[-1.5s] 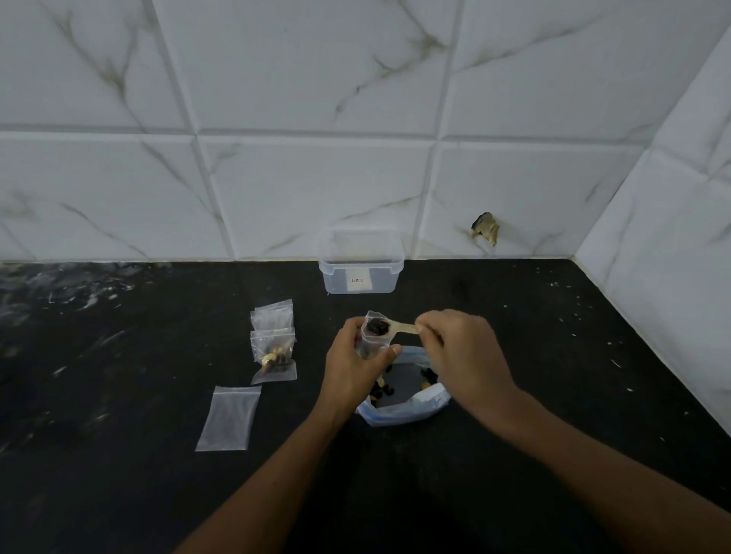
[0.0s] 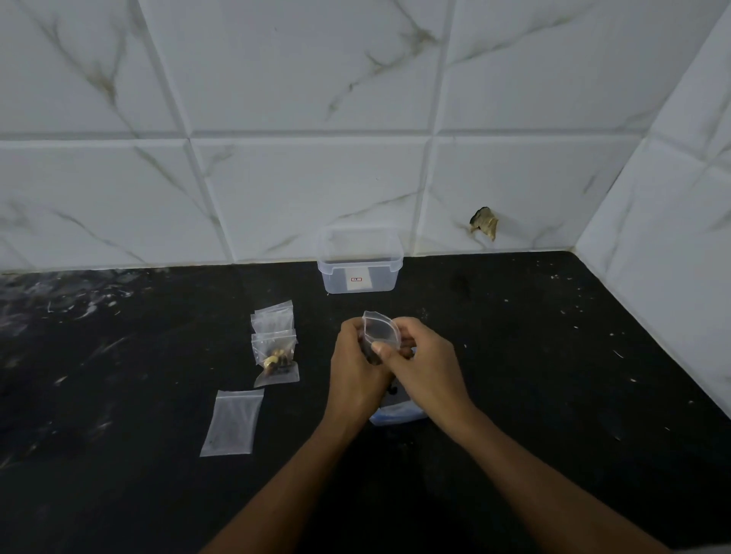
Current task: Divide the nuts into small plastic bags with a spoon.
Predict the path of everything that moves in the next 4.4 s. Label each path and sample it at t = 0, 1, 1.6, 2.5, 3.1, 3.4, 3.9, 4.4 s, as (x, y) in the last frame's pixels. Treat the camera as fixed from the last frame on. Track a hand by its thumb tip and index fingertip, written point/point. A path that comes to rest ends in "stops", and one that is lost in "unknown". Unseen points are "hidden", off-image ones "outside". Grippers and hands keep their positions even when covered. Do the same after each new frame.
small clear zip bag: (380, 340) (386, 356) (386, 355) (389, 350) (393, 349) (394, 352) (390, 353) (373, 356)
left hand: (403, 350)/(377, 322) (378, 330)/(382, 331) (374, 328)/(378, 330) (391, 330)/(393, 329) (381, 328)/(384, 331) (385, 331)/(391, 327) (377, 333)/(381, 332) (355, 335)/(360, 340)
right hand: (377, 343)/(384, 322) (391, 331)/(386, 335) (404, 332)/(401, 335) (407, 334)/(401, 331) (405, 338)/(400, 327) (400, 333)/(394, 335) (398, 335)/(396, 338) (394, 340)/(391, 338)

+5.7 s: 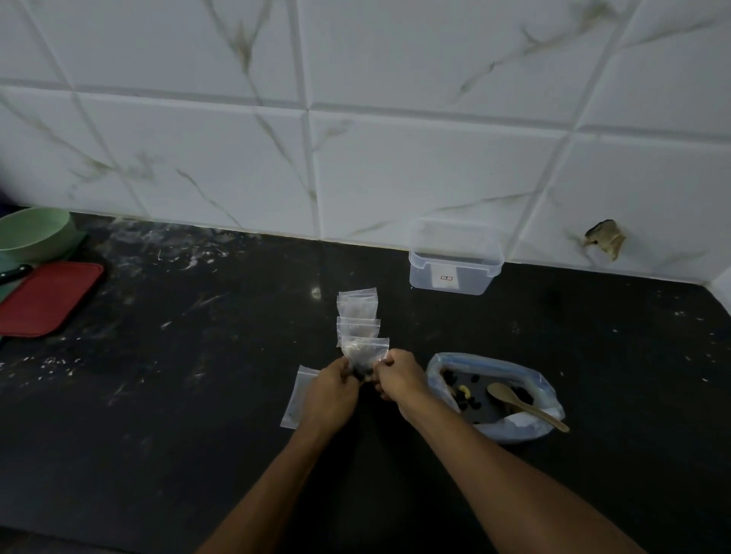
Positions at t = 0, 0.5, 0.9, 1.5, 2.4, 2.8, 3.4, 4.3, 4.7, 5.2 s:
small clear zip bag: (299, 397) (299, 397) (299, 397) (317, 395) (433, 370) (479, 385) (487, 393) (512, 386) (482, 370) (445, 375)
left hand: (354, 375)/(363, 373) (357, 369)/(363, 374) (353, 363)/(360, 370) (296, 398)/(298, 397) (442, 349)/(446, 369) (492, 382)/(495, 398) (509, 383)/(511, 394) (556, 457)/(521, 340) (526, 400)/(517, 352) (497, 412)/(481, 355)
right hand: (380, 363)/(374, 365) (377, 358)/(374, 359) (375, 359)/(373, 361) (326, 410)/(326, 403) (444, 393)/(447, 403) (496, 421)/(496, 421) (523, 370)/(516, 385) (534, 369)/(554, 394) (542, 342)/(547, 374) (540, 408)/(537, 399)

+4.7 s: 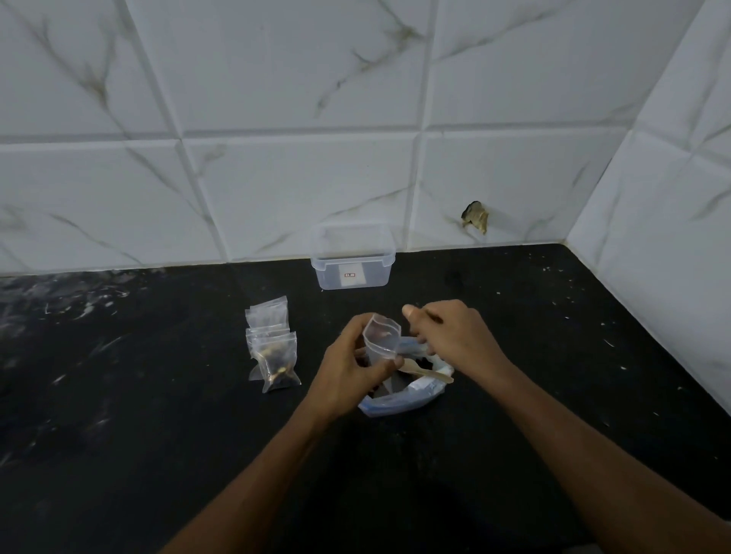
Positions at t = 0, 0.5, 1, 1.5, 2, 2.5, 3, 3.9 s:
wooden spoon: (425, 371) (419, 366) (398, 382) (390, 383) (413, 341) (408, 311) (395, 318) (425, 361)
small clear zip bag: (383, 348) (354, 359) (353, 363) (352, 364) (354, 343) (374, 331) (373, 334) (362, 353)
left hand: (400, 360)/(389, 322) (377, 377)/(364, 332) (375, 379)/(362, 337) (374, 380)/(363, 337) (375, 361)/(355, 318) (396, 342)/(371, 303) (394, 343)/(375, 308) (385, 362)/(367, 329)
right hand: (405, 308)/(417, 335) (432, 369)/(431, 362) (411, 379)/(405, 384) (407, 382)/(399, 380) (443, 345)/(432, 346) (433, 298)/(424, 306) (407, 328)/(405, 325) (427, 347)/(421, 341)

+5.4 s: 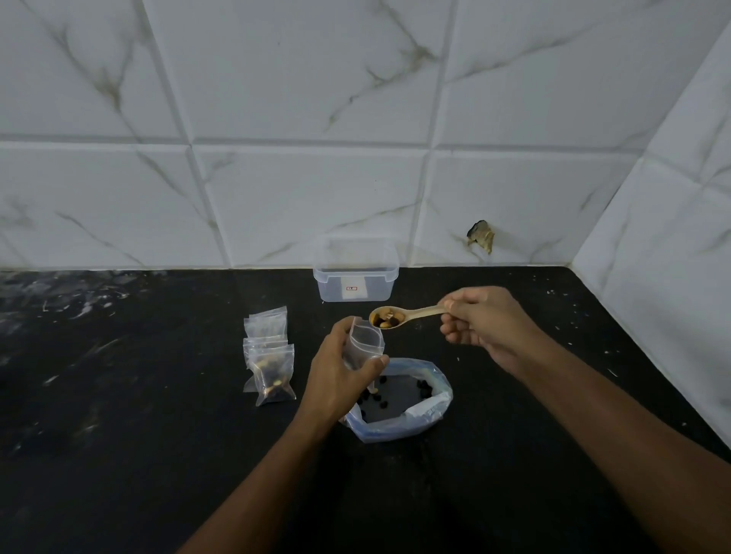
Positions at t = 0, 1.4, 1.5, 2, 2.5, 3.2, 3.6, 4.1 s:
wooden spoon: (412, 314) (396, 383) (389, 382) (385, 386) (385, 387) (417, 347) (407, 320) (372, 349)
small clear zip bag: (364, 348) (342, 367) (341, 366) (342, 365) (340, 362) (344, 346) (368, 347) (366, 349)
left hand: (387, 359)/(363, 319) (361, 378)/(348, 343) (362, 376)/(349, 342) (362, 375)/(351, 340) (359, 372)/(348, 339) (363, 355)/(347, 316) (389, 356)/(369, 317) (386, 366)/(371, 328)
right hand: (447, 304)/(435, 307) (417, 383)/(407, 397) (406, 380)/(395, 391) (406, 378)/(394, 384) (408, 389)/(396, 389) (450, 352)/(438, 351) (439, 308)/(426, 311) (390, 385)/(381, 373)

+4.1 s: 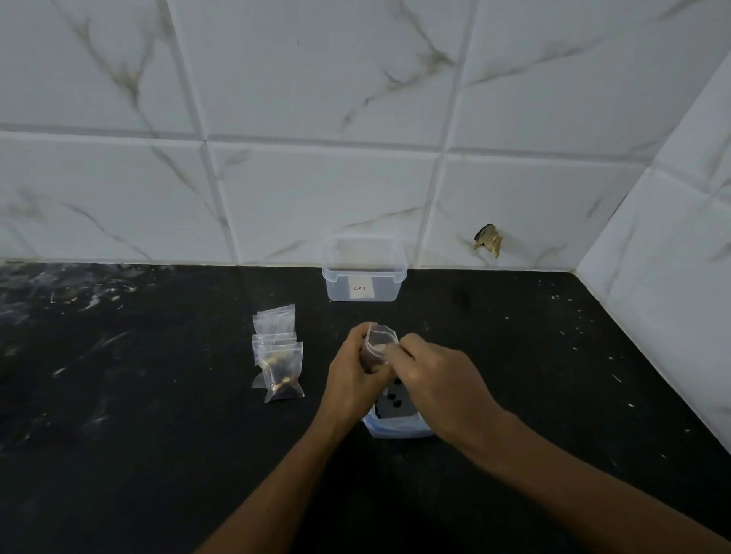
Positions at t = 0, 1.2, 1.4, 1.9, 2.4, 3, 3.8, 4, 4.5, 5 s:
wooden spoon: (386, 348) (395, 389) (401, 387) (425, 328) (391, 345) (431, 354) (422, 392) (420, 400) stops
small clear zip bag: (378, 348) (360, 363) (353, 361) (364, 350) (378, 350) (360, 349) (379, 358) (384, 367) (390, 389) (395, 392)
left hand: (398, 366)/(384, 328) (378, 376)/(367, 351) (372, 373)/(363, 350) (382, 362)/(366, 335) (398, 363)/(381, 335) (382, 359)/(367, 339) (404, 372)/(380, 345) (398, 374)/(386, 352) (378, 369)/(384, 370) (385, 374)/(392, 372)
right hand: (404, 384)/(395, 372) (415, 386)/(402, 388) (427, 384)/(416, 385) (462, 328)/(450, 326) (401, 368)/(401, 360) (460, 350)/(448, 357) (383, 362)/(386, 348) (400, 355)/(396, 360) (402, 373)/(399, 372) (399, 376)/(394, 375)

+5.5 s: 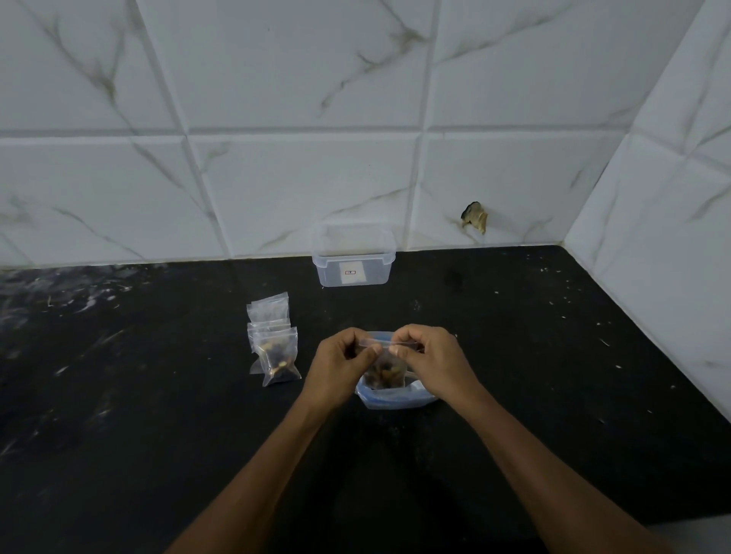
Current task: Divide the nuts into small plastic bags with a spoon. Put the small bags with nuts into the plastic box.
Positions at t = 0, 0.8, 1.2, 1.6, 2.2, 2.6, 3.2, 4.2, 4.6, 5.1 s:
wooden spoon: (414, 375) (414, 375) (414, 375) (414, 375) (414, 375) (414, 375) (414, 375) (404, 372) (411, 363) (382, 450)
small clear zip bag: (386, 366) (382, 366) (383, 371) (372, 374) (303, 380) (276, 376) (273, 365) (273, 371) stops
left hand: (375, 348)/(379, 349) (365, 346)/(369, 348) (358, 350)/(363, 352) (349, 356)/(353, 358) (282, 363)/(289, 368) (251, 372)/(251, 357) (257, 389)/(276, 361) (329, 364)/(334, 345) stops
right hand: (393, 348)/(388, 347) (400, 354)/(397, 349) (406, 357)/(401, 352) (397, 361)/(393, 360) (315, 386)/(317, 368) (292, 386)/(291, 383) (280, 376)/(290, 374) (411, 366)/(409, 368) (420, 365)/(415, 367) (392, 447)/(381, 440)

